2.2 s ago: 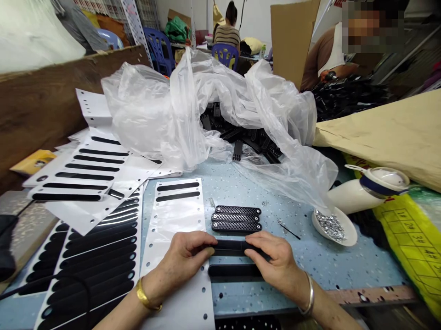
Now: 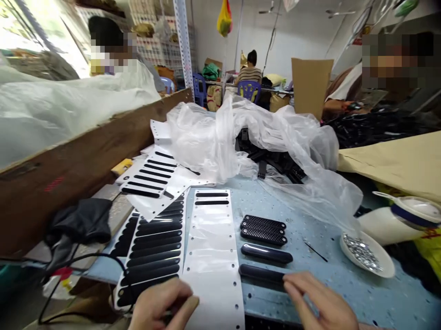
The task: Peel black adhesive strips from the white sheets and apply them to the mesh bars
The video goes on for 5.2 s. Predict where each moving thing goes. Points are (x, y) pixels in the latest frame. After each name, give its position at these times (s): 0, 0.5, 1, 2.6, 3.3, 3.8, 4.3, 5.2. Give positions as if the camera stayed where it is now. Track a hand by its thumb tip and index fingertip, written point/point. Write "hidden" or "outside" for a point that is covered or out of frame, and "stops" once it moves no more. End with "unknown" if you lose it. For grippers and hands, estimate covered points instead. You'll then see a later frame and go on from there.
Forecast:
black adhesive strip: (212, 194) (212, 194) (220, 270) (268, 269) (282, 255) (272, 258) (272, 241) (258, 243)
black adhesive strip: (212, 203) (212, 203) (215, 296) hidden (279, 286) stops
white backing sheet, nearly empty: (213, 254) (204, 268) outside hidden (265, 291) stops
right hand: (286, 289)/(280, 283) (202, 314)/(196, 315) outside (284, 275)/(279, 265) (309, 265)/(302, 256) (291, 259)/(286, 255) (290, 240)/(285, 237) (279, 243)/(272, 238)

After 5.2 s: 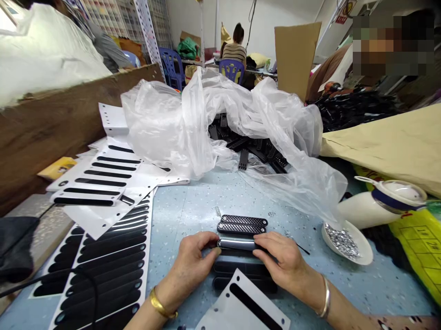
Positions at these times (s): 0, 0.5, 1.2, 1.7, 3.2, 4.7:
right hand: (258, 249)/(251, 245) (255, 249)/(249, 246) (254, 249)/(248, 247) (255, 248)/(249, 246) (255, 248)/(249, 248) (273, 242)/(264, 238)

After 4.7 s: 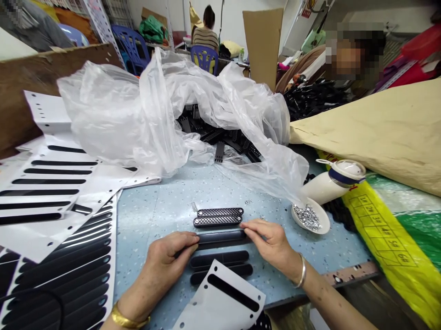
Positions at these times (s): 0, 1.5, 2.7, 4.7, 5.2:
black mesh bar: (220, 240) (217, 242) (210, 244) (214, 249) (214, 249)
black adhesive strip: (220, 237) (216, 238) (210, 240) (214, 247) (214, 247)
black adhesive strip: (233, 292) (233, 292) (233, 292) (260, 299) (221, 269)
white backing sheet, nearly empty: (220, 304) (220, 304) (220, 304) outside (229, 292)
left hand: (193, 244)/(201, 242) (194, 243)/(199, 237) (194, 245)/(200, 239) outside (208, 274)/(203, 279)
right hand: (246, 230)/(239, 228) (237, 228)/(239, 234) (221, 227)/(231, 239) (263, 280)/(254, 280) (220, 267)/(211, 263)

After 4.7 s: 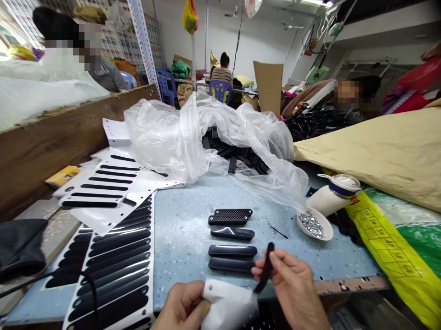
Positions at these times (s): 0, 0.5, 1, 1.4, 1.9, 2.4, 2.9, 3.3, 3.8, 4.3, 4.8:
black adhesive strip: (266, 269) (237, 244) (237, 242) (247, 222) (244, 221) (246, 221) (233, 223) (231, 223) stops
white backing sheet, nearly empty: (228, 308) (242, 273) stops
left hand: (215, 305)/(216, 318) (228, 243)/(224, 249) (221, 236)/(219, 240) (213, 223)/(211, 225) (211, 226)/(210, 226) (213, 224)/(217, 224) stops
right hand: (269, 254)/(262, 257) (236, 242)/(230, 238) (256, 244)/(248, 239) (257, 226)/(254, 225) (253, 225)/(249, 224) (253, 221)/(251, 224) (246, 223)/(241, 220) (243, 224)/(239, 221) stops

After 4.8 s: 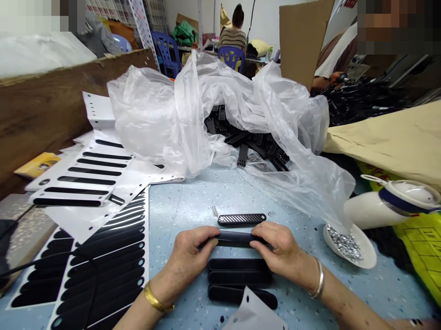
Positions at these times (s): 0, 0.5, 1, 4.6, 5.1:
short white sheet with black strips: (88, 171) (88, 171) (88, 171) (47, 183) outside
left hand: (214, 239)/(223, 234) (215, 238)/(223, 234) (215, 238)/(223, 234) outside outside

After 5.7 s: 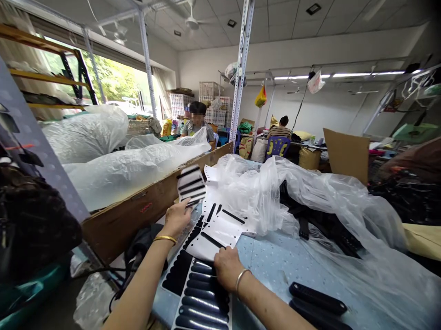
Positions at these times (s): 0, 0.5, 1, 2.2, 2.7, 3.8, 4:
black mesh bar: (320, 316) (320, 316) (320, 316) (320, 316) (320, 316) (325, 323) (328, 324)
black adhesive strip: (320, 313) (320, 313) (320, 313) (320, 313) (320, 313) (325, 321) (327, 322)
black adhesive strip: (213, 241) (218, 281) outside outside outside (369, 306) (368, 280)
short white sheet with black strips: (191, 186) (197, 208) stops
long white sheet with black strips: (219, 231) (223, 264) (230, 326) (241, 308) stops
left hand: (191, 209)/(193, 199) (205, 275)/(206, 267) outside outside outside (300, 307)/(306, 305) (298, 282)/(297, 275)

